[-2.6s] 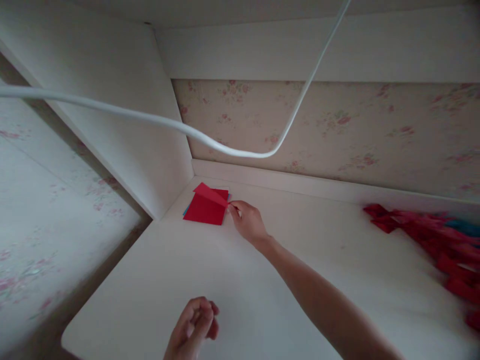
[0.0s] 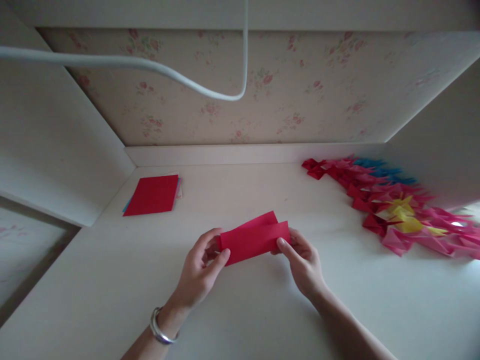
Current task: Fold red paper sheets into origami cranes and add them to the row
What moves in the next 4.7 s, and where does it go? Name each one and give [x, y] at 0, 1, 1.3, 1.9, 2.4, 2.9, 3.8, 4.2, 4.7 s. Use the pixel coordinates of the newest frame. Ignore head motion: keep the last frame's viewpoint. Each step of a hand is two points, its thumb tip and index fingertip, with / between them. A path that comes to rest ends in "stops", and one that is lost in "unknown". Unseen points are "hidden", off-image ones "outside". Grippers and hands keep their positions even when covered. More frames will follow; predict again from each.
red paper sheet: [254, 239] [248, 270] [249, 268] [249, 273] [249, 274] [249, 274] [250, 276] [249, 283] [251, 281]
left hand: [227, 250]/[223, 231] [244, 264]/[248, 244] [243, 262]/[246, 242] [246, 265]/[249, 244] [245, 262]/[249, 245] [245, 265]/[247, 242] [244, 266]/[252, 245] [245, 270]/[257, 250] [246, 267]/[257, 255]
right hand: [279, 239]/[276, 230] [262, 244]/[258, 236] [262, 244]/[257, 235] [261, 242]/[256, 234] [261, 243]/[254, 235] [262, 242]/[256, 237] [262, 241]/[257, 242] [260, 247]/[255, 247] [266, 245]/[262, 250]

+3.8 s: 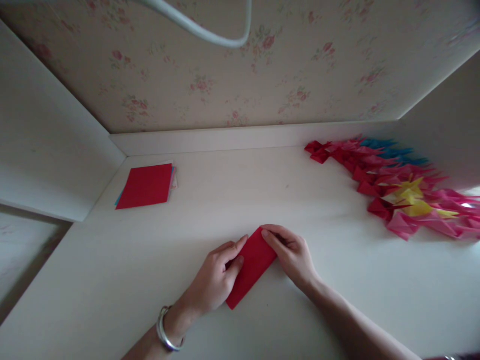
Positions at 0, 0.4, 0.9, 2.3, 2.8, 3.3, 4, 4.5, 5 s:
red paper sheet: [251, 267] [251, 274] [253, 272] [249, 265] [247, 260] [243, 252] [251, 258] [248, 254] [247, 252]
left hand: [244, 257]/[252, 235] [246, 261]/[258, 241] [247, 258]/[258, 246] [240, 251]/[248, 235] [237, 247]/[244, 233] [232, 243]/[237, 228] [237, 252]/[246, 234] [235, 248]/[241, 231] [234, 247]/[241, 230]
right hand: [263, 231]/[258, 232] [262, 238]/[256, 237] [267, 235]/[264, 240] [267, 233]/[259, 225] [266, 232]/[261, 230] [262, 234]/[256, 231] [258, 241]/[250, 253] [265, 231]/[249, 249] [272, 227]/[257, 244]

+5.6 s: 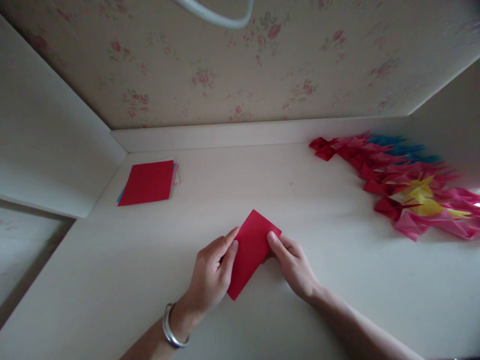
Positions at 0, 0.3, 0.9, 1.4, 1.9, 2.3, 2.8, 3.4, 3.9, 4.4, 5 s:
red paper sheet: [250, 251] [251, 251] [250, 253] [250, 251] [248, 249] [247, 247] [245, 242] [253, 256] [251, 239] [252, 229] [250, 227]
left hand: [236, 245]/[243, 227] [235, 246]/[242, 228] [235, 245]/[241, 229] [238, 243]/[239, 226] [235, 242]/[236, 226] [232, 241]/[232, 226] [230, 238]/[227, 223] [240, 249]/[245, 232] [234, 246]/[234, 230] [236, 249]/[243, 249] [245, 250]/[249, 253]
right hand: [267, 232]/[259, 252] [264, 236]/[260, 257] [255, 248]/[274, 270] [257, 244]/[261, 264] [249, 258]/[251, 281] [243, 271]/[245, 289] [241, 284]/[242, 300] [275, 228]/[269, 243] [263, 241]/[256, 256] [270, 252]/[261, 257] [269, 231]/[261, 233]

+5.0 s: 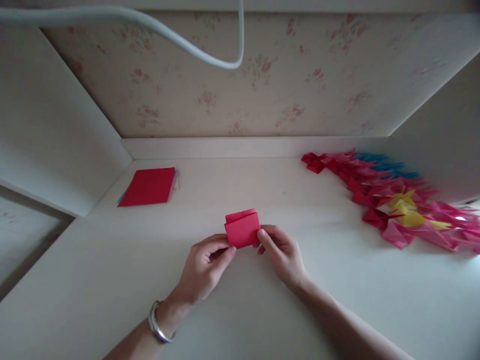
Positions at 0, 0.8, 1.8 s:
red paper sheet: [242, 228] [245, 222] [249, 251]
left hand: [236, 249]/[240, 253] [236, 239]/[235, 234] [242, 246]/[247, 233]
right hand: [259, 232]/[252, 235] [259, 225]/[256, 219] [258, 238]/[252, 236]

